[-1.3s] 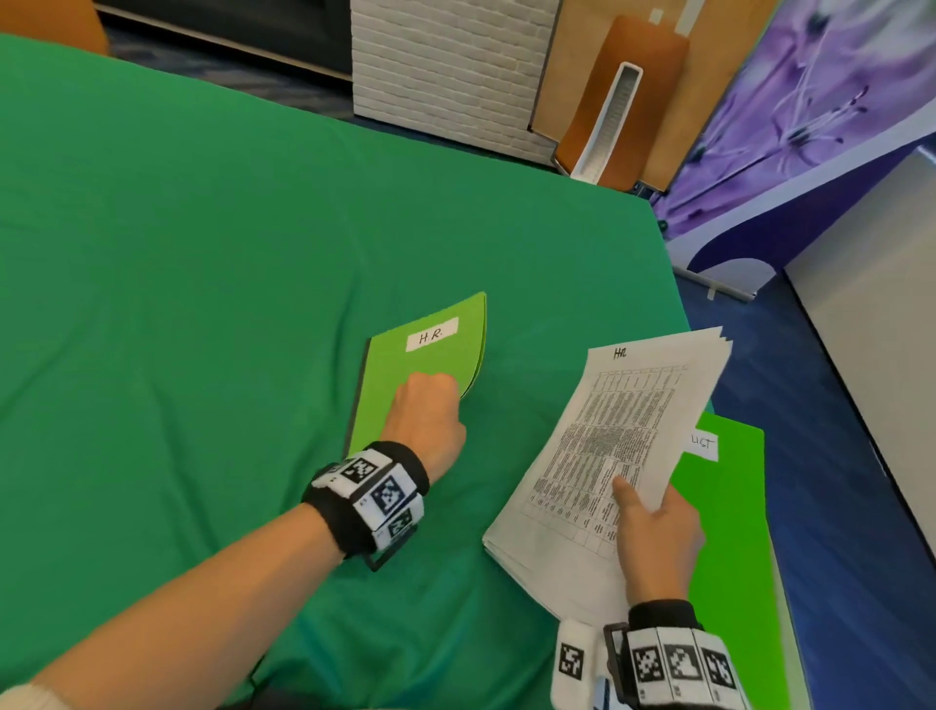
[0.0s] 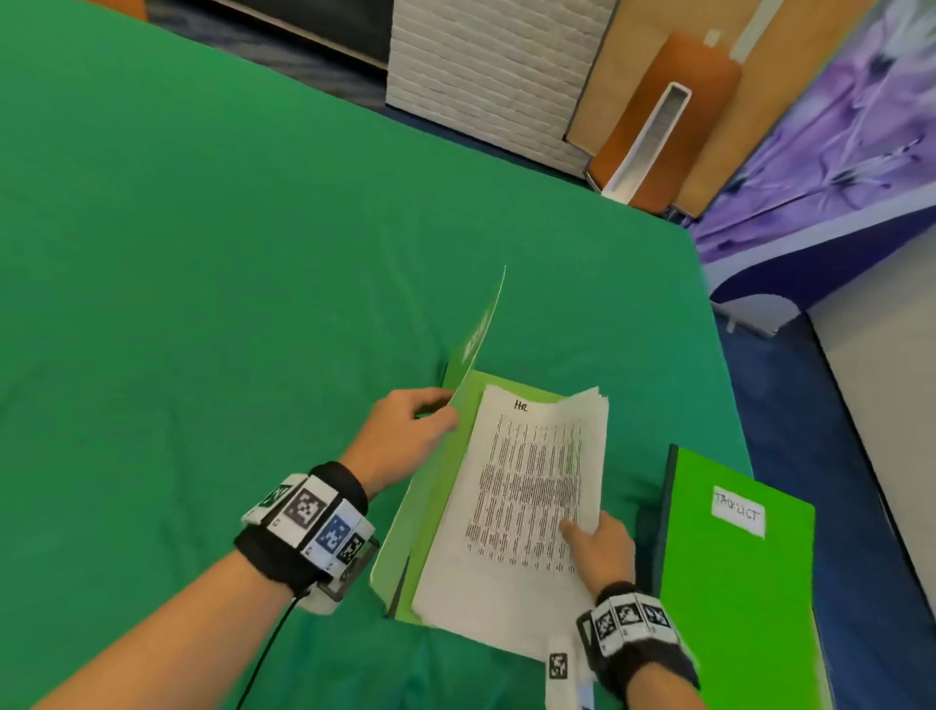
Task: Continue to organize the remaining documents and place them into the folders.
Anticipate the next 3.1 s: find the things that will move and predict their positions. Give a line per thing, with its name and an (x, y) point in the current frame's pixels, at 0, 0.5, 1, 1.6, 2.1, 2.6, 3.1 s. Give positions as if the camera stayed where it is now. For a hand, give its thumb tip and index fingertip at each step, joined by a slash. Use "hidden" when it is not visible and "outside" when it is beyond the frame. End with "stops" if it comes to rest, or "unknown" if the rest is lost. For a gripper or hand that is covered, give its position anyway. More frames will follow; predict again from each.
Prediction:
light green folder labeled H.R.: (439, 480) (499, 491) (496, 495) (601, 509) (823, 604) (745, 642) (753, 655)
left hand: (462, 416)/(469, 399) (460, 471)/(425, 462) (450, 507)/(408, 464) (511, 475)/(495, 468) (725, 586)/(701, 590) (688, 664)/(666, 585) (709, 644)/(671, 624)
right hand: (563, 521)/(567, 516) (611, 504)/(585, 528) (558, 509)/(544, 511) (690, 597)/(688, 560) outside/(901, 686) outside/(820, 681) (801, 693)/(799, 669)

